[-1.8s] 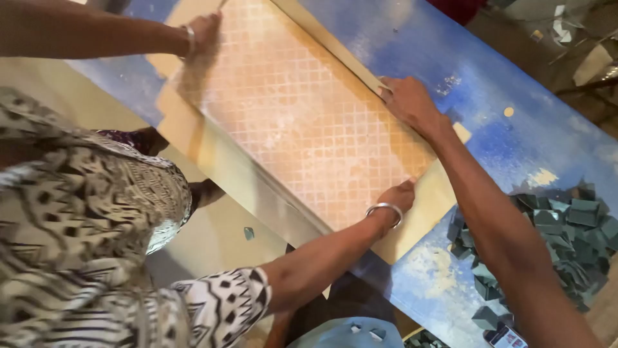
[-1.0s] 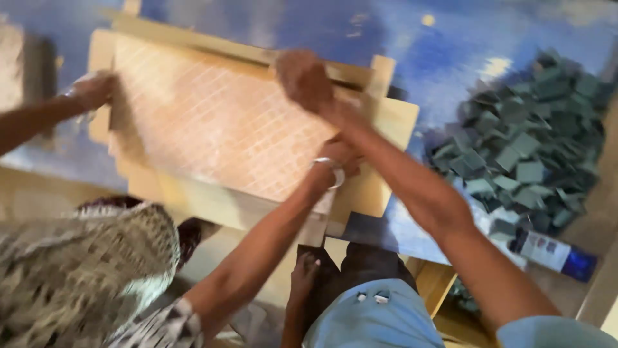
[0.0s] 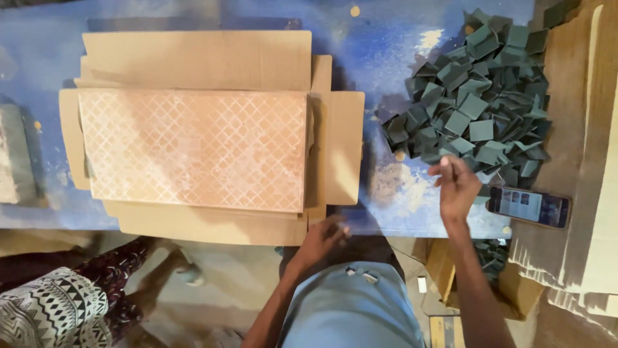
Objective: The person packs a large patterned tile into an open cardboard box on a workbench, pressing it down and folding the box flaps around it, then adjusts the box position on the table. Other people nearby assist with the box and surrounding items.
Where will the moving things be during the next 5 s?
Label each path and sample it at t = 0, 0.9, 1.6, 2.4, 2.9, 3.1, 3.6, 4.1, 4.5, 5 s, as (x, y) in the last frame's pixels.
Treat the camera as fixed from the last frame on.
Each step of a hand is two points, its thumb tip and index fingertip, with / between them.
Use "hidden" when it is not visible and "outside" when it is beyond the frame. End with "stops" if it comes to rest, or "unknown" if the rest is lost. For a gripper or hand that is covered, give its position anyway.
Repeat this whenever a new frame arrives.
yellow die-cut cardboard box: (208, 140) (208, 140) (208, 140) (208, 140) (208, 140) (208, 140) (208, 140) (215, 143) (206, 145) (202, 158)
dark green plastic corner protector: (343, 229) (318, 213) (109, 227) (117, 203) (118, 205) (115, 202) (142, 193) (144, 193) (145, 198) (149, 200)
dark green plastic corner protector: (446, 157) (345, 215) (275, 252) (334, 201) (332, 201) (325, 195) (366, 178) (361, 185) (356, 184) (355, 189)
left hand: (346, 231)/(345, 220) (324, 218)/(325, 203) (105, 231)/(109, 231) (116, 208)/(123, 204) (117, 210)/(126, 207) (113, 207)/(122, 206) (138, 196)/(128, 196) (136, 200)/(134, 199) (137, 204)/(133, 204) (142, 205)/(139, 206)
right hand: (444, 160)/(438, 156) (347, 213)/(347, 208) (270, 258)/(272, 249) (332, 205)/(341, 196) (323, 209)/(327, 204) (315, 201)/(321, 196) (362, 184)/(377, 185) (360, 193)/(375, 186) (356, 189)/(369, 183) (350, 192)/(357, 179)

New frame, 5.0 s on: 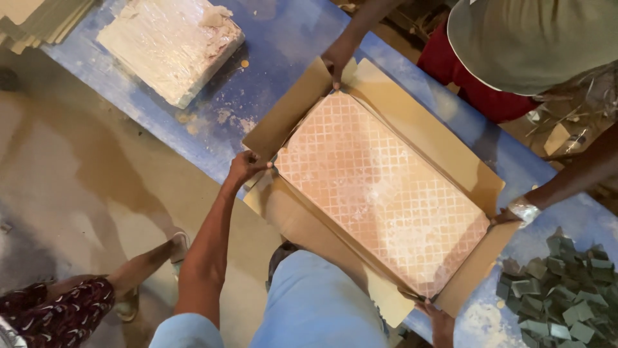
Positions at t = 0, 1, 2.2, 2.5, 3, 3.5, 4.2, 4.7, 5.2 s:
yellow die-cut cardboard box: (379, 191) (379, 172) (379, 192) (416, 183) (510, 148) hidden hidden hidden hidden
yellow die-cut cardboard box: hidden hidden outside outside outside (401, 214) (339, 173) (291, 176) (367, 154)
left hand: (270, 166)/(258, 160) (273, 161)/(266, 166) (344, 226)/(329, 188) (378, 222)/(368, 195) outside/(501, 332) (352, 266)/(356, 267) (302, 246)/(302, 244) (277, 270)/(269, 268) outside
right hand: (425, 299)/(434, 292) (432, 278)/(429, 275) outside outside outside outside/(387, 341) outside/(371, 341) outside outside

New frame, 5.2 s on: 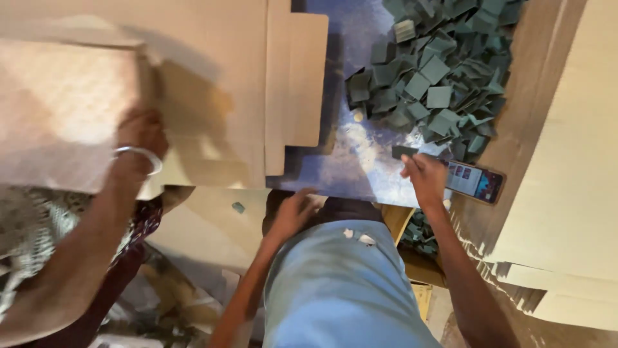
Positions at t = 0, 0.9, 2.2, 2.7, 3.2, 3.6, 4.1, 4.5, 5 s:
dark green plastic corner protector: hidden (340, 210) (212, 242) (196, 212) (14, 193) outside outside (13, 167) (3, 176)
dark green plastic corner protector: (404, 153) (344, 203) (265, 243) (248, 171) (231, 121) (231, 142) (232, 134) (231, 121) (234, 124)
left hand: (319, 201)/(318, 192) (332, 194)/(336, 211) (202, 246)/(219, 247) (182, 210)/(190, 207) (3, 192)/(22, 196) outside outside/(6, 175) outside/(29, 173) outside/(20, 179)
right hand: (404, 159)/(406, 171) (358, 219)/(348, 211) (253, 244)/(264, 237) (245, 171)/(252, 167) (226, 119)/(232, 124) (227, 147)/(230, 143) (228, 139)/(233, 135) (214, 122)/(238, 129) (223, 123)/(237, 143)

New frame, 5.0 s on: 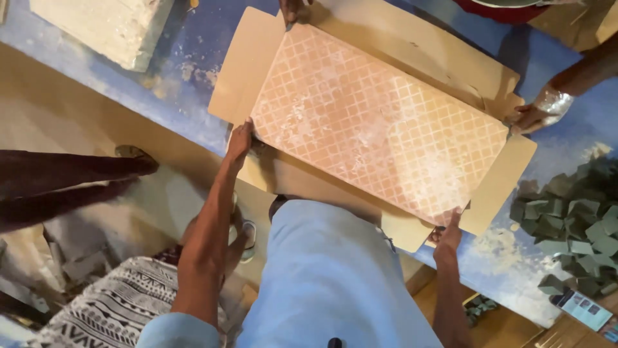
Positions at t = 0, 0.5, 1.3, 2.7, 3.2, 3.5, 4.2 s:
yellow die-cut cardboard box: (375, 121) (375, 121) (372, 121) (371, 127) (360, 134) (366, 125) (393, 117)
dark green plastic corner protector: (460, 212) (455, 213) (454, 223) hidden hidden hidden hidden
left hand: (248, 118)/(256, 136) (248, 125)/(245, 131) (249, 135)/(239, 132) (254, 133)/(248, 141) (244, 145)/(242, 151) (252, 158)/(238, 139) (353, 173)/(371, 160)
right hand: (457, 207)/(437, 221) (452, 209)/(445, 218) (456, 231)/(458, 223) (443, 219)/(440, 218) (433, 228)/(423, 244) (438, 229)/(430, 226) (434, 244)/(433, 231)

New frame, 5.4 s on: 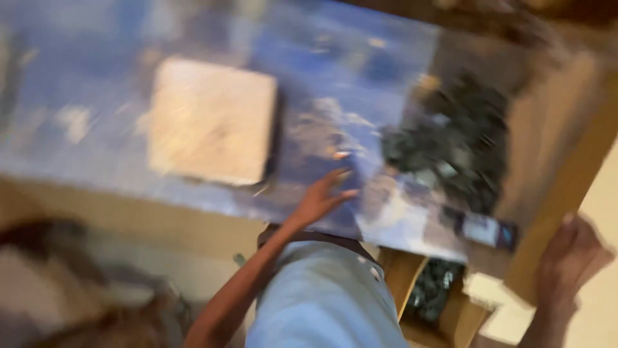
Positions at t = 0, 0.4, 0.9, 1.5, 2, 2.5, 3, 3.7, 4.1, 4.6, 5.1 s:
yellow die-cut cardboard box: (584, 222) (286, 97) (193, 125) (215, 109) (206, 124) (214, 123) (236, 123) (251, 128) (249, 127) (251, 122) (247, 107)
left hand: (355, 195)/(344, 169) (244, 160)/(246, 154) (213, 206)/(202, 207) (267, 126)/(212, 114) (271, 131)/(216, 115) (272, 128)/(220, 111) (280, 210)/(249, 207) (306, 231)/(296, 233) (315, 231)/(304, 231) (314, 234)/(303, 235) (295, 194)/(286, 193)
right hand: (568, 234)/(556, 241) (278, 205)/(271, 199) (283, 233)/(279, 227) (286, 32)/(284, 17) (277, 69)/(268, 58) (267, 106)/(245, 84) (289, 39)/(283, 28) (292, 47)/(286, 36) (291, 42)/(286, 34) (293, 40)/(287, 30) (291, 34)/(292, 28)

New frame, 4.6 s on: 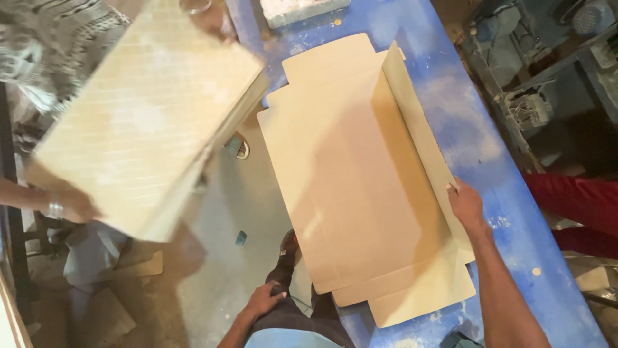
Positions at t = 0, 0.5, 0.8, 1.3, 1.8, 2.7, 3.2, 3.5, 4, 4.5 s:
yellow die-cut cardboard box: (362, 184) (363, 176) (366, 174) (386, 167) (385, 167) (389, 180) stops
dark green plastic corner protector: hidden hidden hidden hidden hidden (397, 333) (388, 333) (381, 328) (339, 324) (324, 200)
left hand: (286, 294)/(279, 283) (313, 255)/(310, 246) (389, 270)/(392, 252) (409, 266)/(408, 254) (276, 266)/(274, 257) (378, 308)/(372, 310) (382, 343)/(390, 316) (386, 324)/(376, 332) (342, 323)/(341, 317) (325, 194)/(321, 198)
right hand: (449, 185)/(453, 176) (451, 181)/(456, 179) (460, 181)/(462, 174) (464, 179)/(467, 172) (443, 204)/(463, 194) (392, 338)/(386, 332) (376, 342)/(374, 331) (367, 340)/(368, 329) outside outside

